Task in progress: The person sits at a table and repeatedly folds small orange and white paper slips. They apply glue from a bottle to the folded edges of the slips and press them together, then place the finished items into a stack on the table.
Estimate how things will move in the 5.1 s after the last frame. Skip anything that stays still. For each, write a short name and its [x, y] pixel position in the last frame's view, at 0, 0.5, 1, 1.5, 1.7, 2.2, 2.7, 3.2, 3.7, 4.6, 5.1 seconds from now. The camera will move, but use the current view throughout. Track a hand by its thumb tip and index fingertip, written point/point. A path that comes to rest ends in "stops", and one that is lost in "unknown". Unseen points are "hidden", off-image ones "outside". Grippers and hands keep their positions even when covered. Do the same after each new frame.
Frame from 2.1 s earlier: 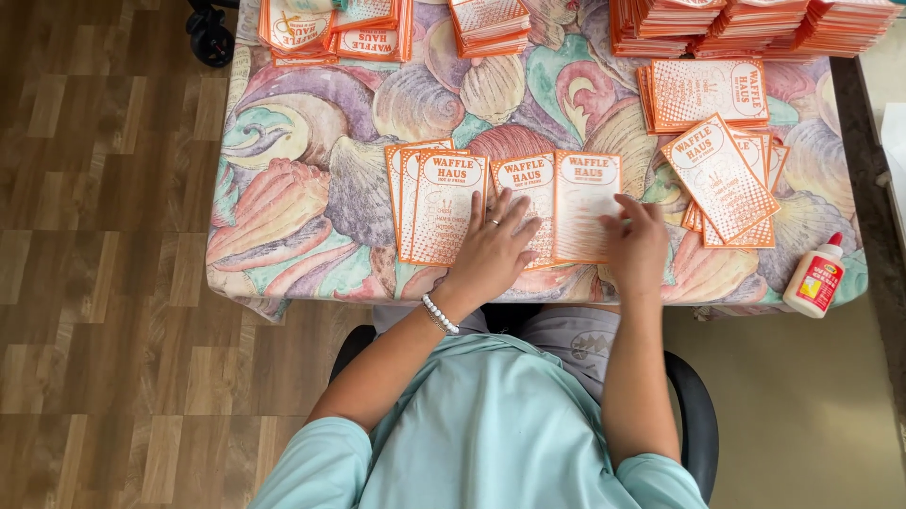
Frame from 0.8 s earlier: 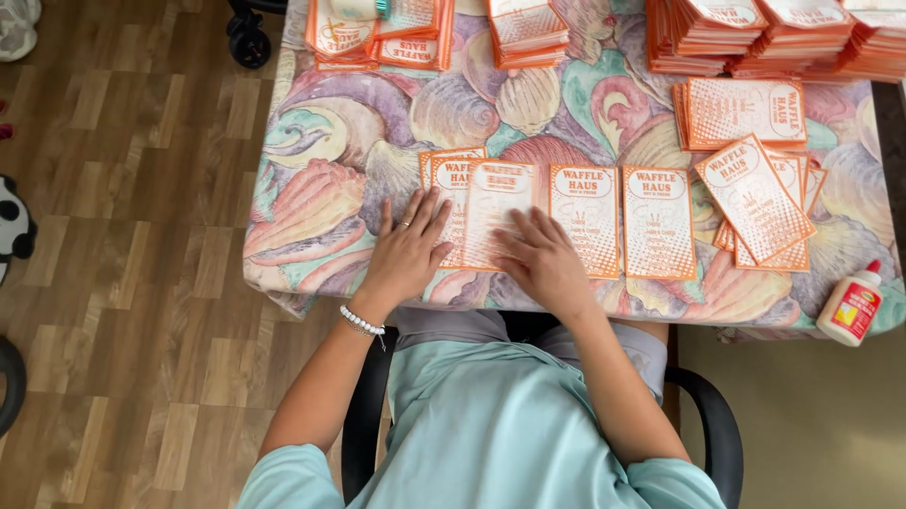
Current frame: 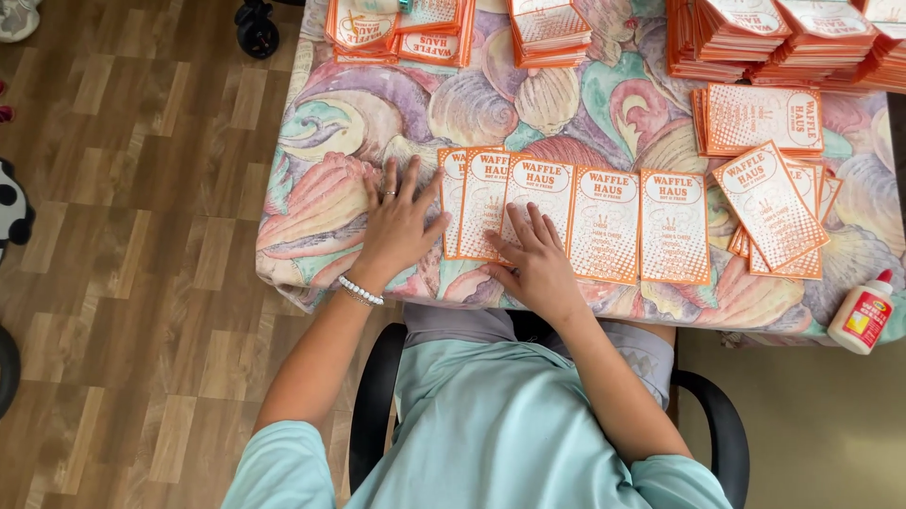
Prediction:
orange and white Waffle Haus paper slip: [674, 228] [674, 228] [674, 228] [674, 228] [674, 228] [679, 220] [638, 215] [657, 231] [662, 228] stops
orange and white Waffle Haus paper slip: [486, 204] [486, 204] [457, 197] stops
orange and white Waffle Haus paper slip: [453, 202] [374, 199] stops
white glue bottle with red cap: [864, 315] [864, 315] [864, 315] [864, 315] [864, 315] [864, 315] [864, 315] [864, 315] [864, 315] [872, 305] [820, 323]
left hand: [446, 214]/[444, 175] [347, 213]/[350, 173] [388, 232]/[384, 192] [564, 293]/[577, 272] [617, 318]/[620, 269] [660, 309]/[659, 255] [673, 254]/[650, 233] [609, 249]/[600, 208] [596, 257]/[605, 239] [582, 294]/[597, 283] [578, 296]/[593, 286]
right hand: [478, 266]/[487, 235] [474, 251]/[478, 225] [428, 247]/[439, 220] [681, 265]/[738, 262] [678, 267]/[723, 272] [696, 267]/[712, 268] [657, 268]/[672, 283] [724, 260]/[741, 272] [715, 266]/[726, 261] [845, 313]/[886, 296] [841, 321]/[849, 329]

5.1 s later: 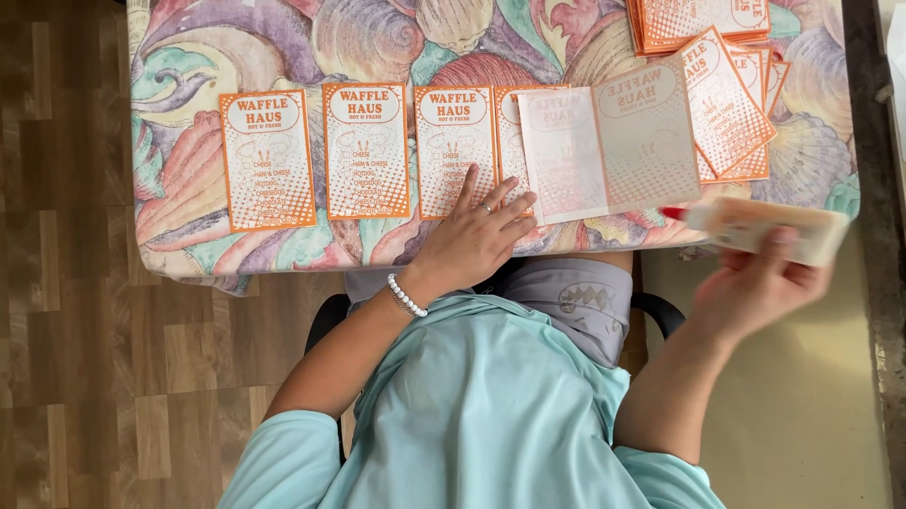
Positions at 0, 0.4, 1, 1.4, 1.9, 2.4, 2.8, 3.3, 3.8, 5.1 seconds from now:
white glue bottle with red cap: [764, 230] [604, 208] [593, 210] [610, 206] [650, 202] [691, 199] [721, 198] [750, 194] [668, 198] [572, 127]
right hand: [785, 225]/[794, 232] [602, 207]/[625, 200] [585, 210]/[614, 207] [603, 207]/[627, 205] [647, 198]/[667, 200] [696, 187]/[708, 209] [729, 186]/[741, 200] [762, 181]/[777, 189] [677, 191]/[693, 209] [582, 120]/[602, 120]

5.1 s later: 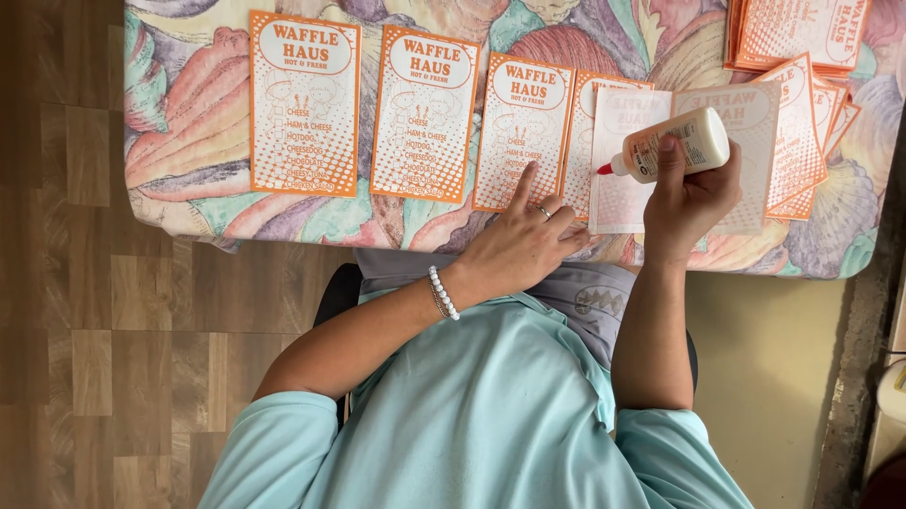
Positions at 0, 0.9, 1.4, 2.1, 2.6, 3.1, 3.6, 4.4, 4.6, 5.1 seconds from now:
orange and white Waffle Haus paper slip: [677, 158] [671, 154] [669, 151] [658, 165] [677, 165] [651, 212] [691, 251] [684, 294] [677, 295] [670, 299]
white glue bottle with red cap: [672, 147] [677, 62] [688, 48] [847, 280] [817, 242] [853, 265] stops
left hand: [568, 245]/[581, 235] [567, 240]/[576, 233] [563, 240]/[577, 231] [659, 102]/[735, 66] [667, 93]/[758, 64] [643, 116]/[720, 93] [742, 259]/[742, 230] [683, 243]/[681, 227] [682, 249]/[674, 237] [668, 249]/[665, 232]
right hand: [676, 137]/[691, 139] [679, 44]/[695, 60] [695, 29]/[706, 41] [862, 293]/[858, 290] [846, 248]/[844, 281] [683, 219]/[746, 155] [700, 260]/[873, 185] [749, 276]/[889, 241] [753, 274]/[886, 238] [748, 269]/[888, 229]

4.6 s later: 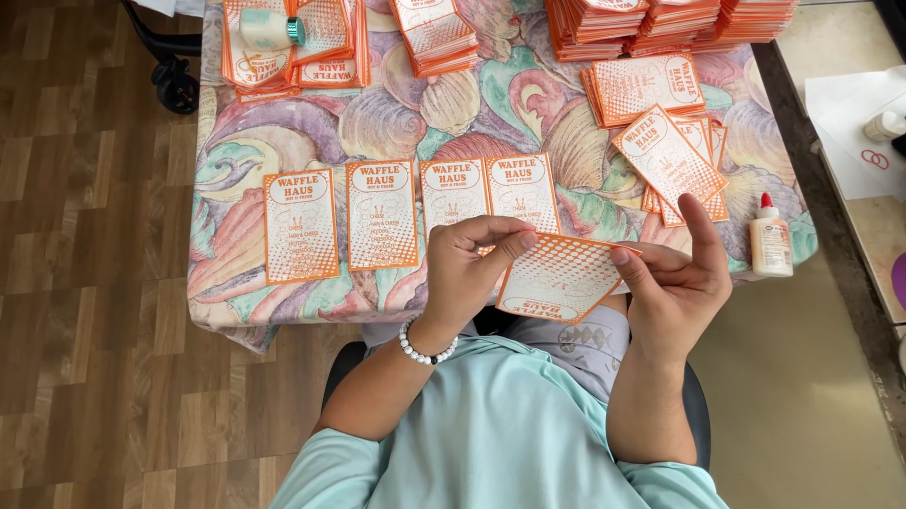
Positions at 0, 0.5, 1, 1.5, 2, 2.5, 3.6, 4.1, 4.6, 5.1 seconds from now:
orange and white Waffle Haus paper slip: [561, 276] [559, 281] [554, 281] [538, 261] [523, 266] [544, 246] [575, 276] [551, 243] [550, 266] [550, 272]
left hand: [535, 236]/[530, 231] [528, 239]/[525, 230] [524, 241]/[527, 237] [519, 248]/[525, 246] [479, 234]/[484, 231] [450, 226]/[456, 207] [512, 232]/[510, 230] [507, 223]/[511, 225] [482, 229]/[484, 228] [478, 236]/[474, 231]
right hand: [619, 250]/[694, 197] [616, 247]/[692, 190] [612, 252]/[685, 195] [529, 265]/[545, 236] [674, 224]/[659, 234] [595, 266]/[620, 233] [642, 250]/[690, 214] [584, 245]/[607, 210] [626, 245]/[634, 224] [634, 259]/[684, 211]

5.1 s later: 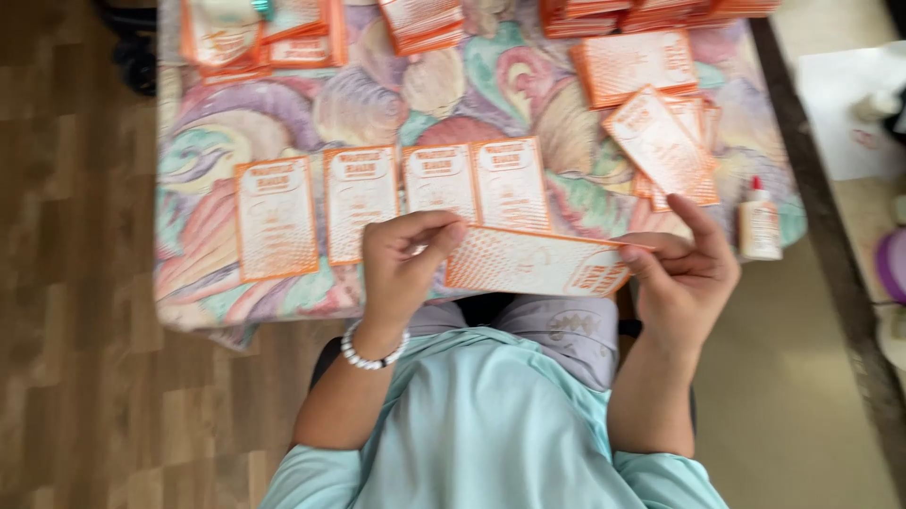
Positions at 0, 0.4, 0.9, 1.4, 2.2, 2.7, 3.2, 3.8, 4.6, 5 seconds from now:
orange and white Waffle Haus paper slip: hidden hidden hidden hidden [624, 188] [600, 179] stops
orange and white Waffle Haus paper slip: [511, 187] [511, 187] [511, 187] [511, 187] [511, 187] [511, 187] [511, 187] [514, 187] [519, 184] [530, 183]
left hand: [463, 228]/[459, 222] [454, 224]/[456, 221] [456, 232]/[455, 231] [484, 226]/[488, 228] [532, 224]/[531, 217] [491, 226]/[492, 242] [481, 229]/[479, 233] [496, 247]/[486, 253] [529, 245]/[508, 260] [536, 248]/[529, 244]
right hand: [626, 248]/[678, 197] [634, 255]/[709, 198] [631, 247]/[686, 200] [509, 226]/[520, 226] [616, 220]/[631, 213] [575, 216]/[597, 196] [526, 232]/[561, 221] [536, 223]/[574, 206] [542, 226]/[577, 214] [549, 226]/[574, 207]

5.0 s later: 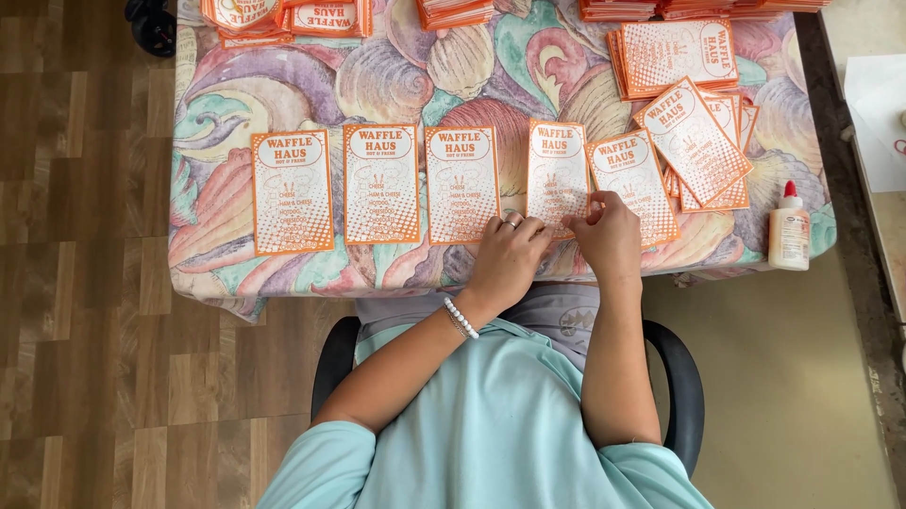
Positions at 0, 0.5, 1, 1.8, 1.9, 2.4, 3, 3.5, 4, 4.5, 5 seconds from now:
orange and white Waffle Haus paper slip: [558, 178] [547, 182] [522, 209] [596, 198] [593, 197] [582, 196] stops
white glue bottle with red cap: [790, 232] [790, 232] [790, 232] [790, 232] [790, 232] [785, 225] [814, 246] [791, 248] [590, 243] [578, 245] [578, 246]
left hand: [552, 243]/[546, 239] [544, 203]/[528, 188] [488, 203]/[499, 216] [532, 202]/[525, 209] [534, 199]/[523, 196] [515, 270]/[529, 251] [511, 279]/[519, 261] [509, 283]/[519, 260] [515, 286]/[522, 259] [517, 288]/[525, 260] [514, 289]/[526, 266]
right hand: [567, 222]/[594, 203] [545, 233]/[544, 231] [563, 219]/[549, 204] [628, 230]/[680, 205] [627, 231]/[676, 208] [759, 274]/[795, 226] [804, 255]/[824, 254] [814, 246]/[849, 237] [604, 254]/[621, 233] [557, 261]/[587, 239] [562, 261]/[591, 237]

